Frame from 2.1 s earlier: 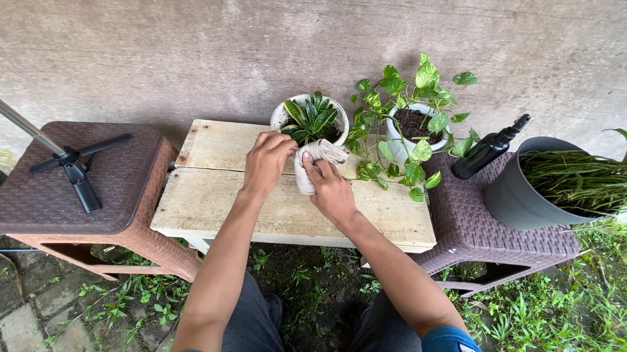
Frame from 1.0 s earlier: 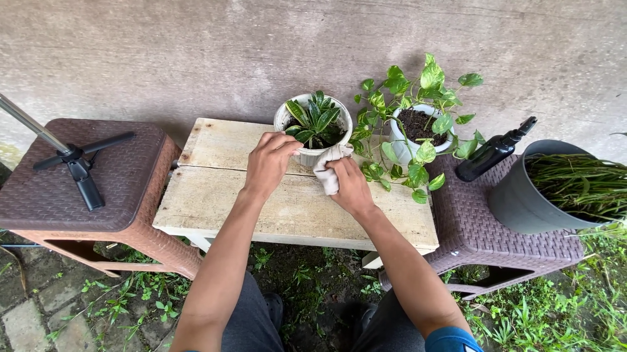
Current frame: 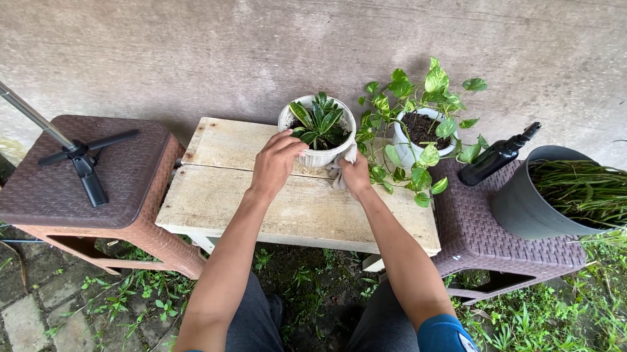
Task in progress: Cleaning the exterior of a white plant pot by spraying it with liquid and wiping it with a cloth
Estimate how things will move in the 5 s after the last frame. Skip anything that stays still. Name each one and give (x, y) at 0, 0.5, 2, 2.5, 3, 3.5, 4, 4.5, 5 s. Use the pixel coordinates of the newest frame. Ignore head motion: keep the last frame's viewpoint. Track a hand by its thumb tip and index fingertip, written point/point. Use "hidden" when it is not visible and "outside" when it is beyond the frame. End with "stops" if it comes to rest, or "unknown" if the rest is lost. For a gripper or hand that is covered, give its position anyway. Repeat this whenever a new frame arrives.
off-white wiping cloth: (342, 164) (328, 178) (356, 150) (344, 160) (323, 178) (316, 183) (365, 158) (358, 151) (334, 163)
right hand: (336, 165)/(334, 154) (324, 184)/(330, 165) (343, 155)/(352, 135) (337, 166)/(345, 142) (317, 194)/(327, 171) (327, 176)/(323, 169) (388, 152)/(389, 143) (349, 164)/(364, 138) (331, 174)/(333, 157)

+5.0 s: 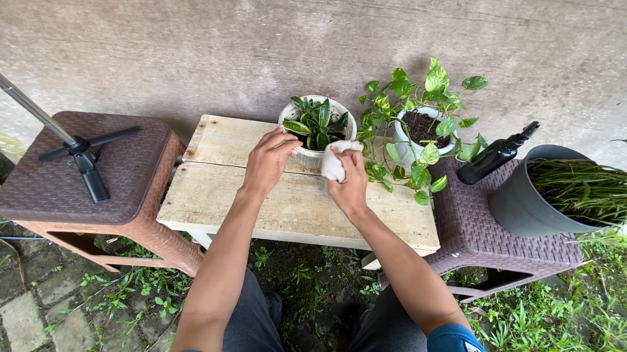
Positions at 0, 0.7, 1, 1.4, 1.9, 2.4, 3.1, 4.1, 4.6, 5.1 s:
off-white wiping cloth: (335, 159) (359, 150) (342, 157) (355, 160) (350, 158) (338, 170) (333, 174) (339, 165) (335, 169) (328, 176)
right hand: (331, 170)/(334, 154) (360, 168)/(371, 132) (339, 172)/(343, 151) (354, 164)/(362, 146) (337, 161)/(340, 151) (330, 178)/(341, 154) (338, 189)/(337, 162) (335, 163)/(337, 158) (324, 177)/(337, 156) (331, 198)/(340, 163)

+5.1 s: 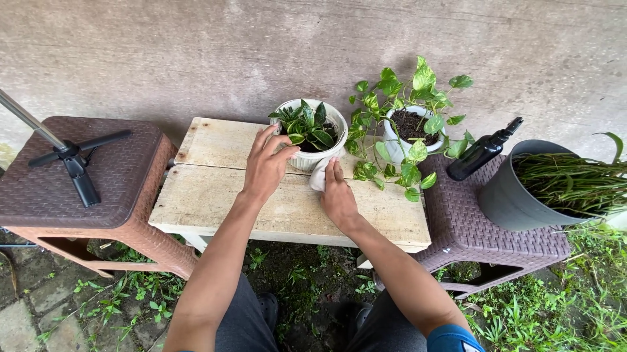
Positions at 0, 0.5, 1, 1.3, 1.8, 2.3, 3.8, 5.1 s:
off-white wiping cloth: (320, 175) (320, 179) (345, 164) (340, 164) (344, 168) (345, 148) (344, 153) (350, 158)
left hand: (288, 154)/(297, 151) (302, 159)/(306, 155) (293, 156)/(289, 137) (285, 152)/(291, 149) (291, 152)/(288, 142) (291, 152)/(287, 145) (295, 157)/(299, 153) (290, 150)/(290, 144)
right hand: (324, 196)/(332, 162) (323, 201)/(327, 170) (347, 173)/(350, 156) (342, 171)/(346, 153) (349, 178)/(349, 155) (345, 170)/(349, 137) (347, 179)/(344, 142) (347, 176)/(355, 147)

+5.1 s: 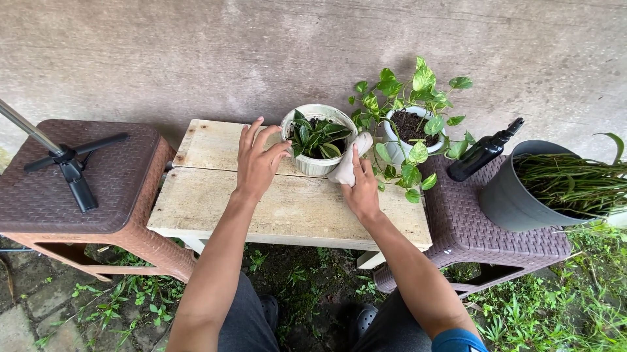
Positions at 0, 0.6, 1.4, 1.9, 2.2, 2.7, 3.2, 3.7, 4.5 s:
off-white wiping cloth: (350, 159) (344, 167) (336, 172) (333, 174) (338, 167) (328, 172) (343, 165) (323, 173) (349, 164)
left hand: (289, 152)/(289, 146) (289, 154)/(290, 148) (291, 155)/(292, 149) (295, 157)/(293, 151) stops
right hand: (346, 178)/(355, 149) (337, 181)/(342, 158) (326, 186)/(333, 170) (330, 187)/(329, 167) (335, 182)/(337, 165) (325, 187)/(322, 168) (337, 178)/(339, 162) (319, 183)/(319, 167) (342, 177)/(359, 152)

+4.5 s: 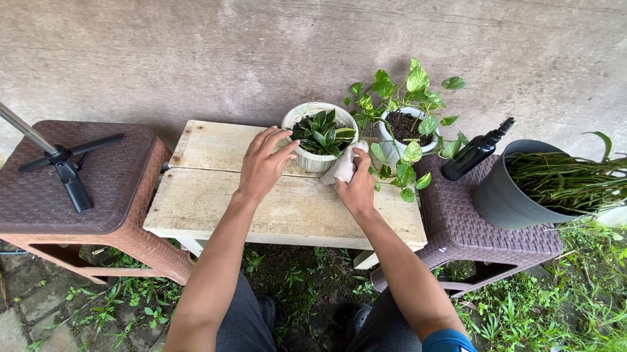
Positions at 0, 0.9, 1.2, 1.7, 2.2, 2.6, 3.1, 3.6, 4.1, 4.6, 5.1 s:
white ribbed pot with snake plant: (319, 136) (319, 135) (320, 134) (317, 135) (317, 134) (310, 133) (311, 132) (311, 138) (311, 139) (310, 145) (310, 145)
off-white wiping cloth: (345, 163) (325, 179) (341, 172) (328, 170) (334, 177) (342, 161) (332, 168) (341, 162) (329, 174) (330, 178) (347, 162)
left hand: (294, 155)/(298, 144) (295, 152)/(297, 148) (297, 152)/(297, 147) (297, 152)/(298, 150) (295, 154)/(298, 148) (306, 158)/(307, 153) (307, 156)/(310, 151) (303, 161)/(307, 154) (298, 159)/(300, 156) (318, 171)/(317, 163) (287, 165)/(295, 161)
right hand: (339, 176)/(355, 151) (327, 184)/(326, 170) (339, 173)/(339, 163) (327, 176)/(328, 165) (335, 179)/(335, 167) (344, 163)/(348, 144) (322, 176)/(326, 163) (338, 163)/(342, 151) (316, 181)/(332, 158) (332, 175)/(331, 173) (334, 168)/(335, 159)

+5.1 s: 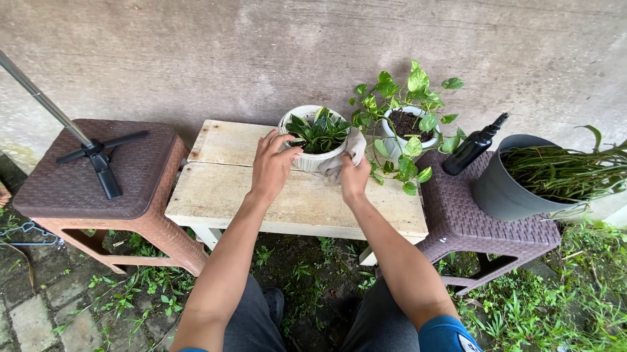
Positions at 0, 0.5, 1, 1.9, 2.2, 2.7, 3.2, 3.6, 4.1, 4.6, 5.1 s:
off-white wiping cloth: (349, 154) (330, 168) (325, 173) (326, 165) (326, 169) (332, 163) (327, 171) (352, 140) (336, 159) (325, 171) (328, 170)
left hand: (294, 156)/(301, 152) (300, 156)/(304, 153) (302, 157)/(305, 155) (301, 156)/(303, 152) (301, 156)/(306, 149) (307, 153)/(306, 149) (309, 153)/(309, 141) (304, 153)/(306, 149) (298, 150)/(306, 149) (298, 150)/(307, 148) (301, 148)/(305, 138)
right hand: (337, 159)/(338, 151) (328, 164)/(332, 156) (318, 180)/(328, 165) (317, 174)/(328, 152) (323, 179)/(330, 153) (319, 167)/(323, 155) (323, 172)/(334, 158) (347, 144)/(349, 135) (334, 155)/(332, 154) (322, 174)/(324, 165) (327, 173)/(330, 168)

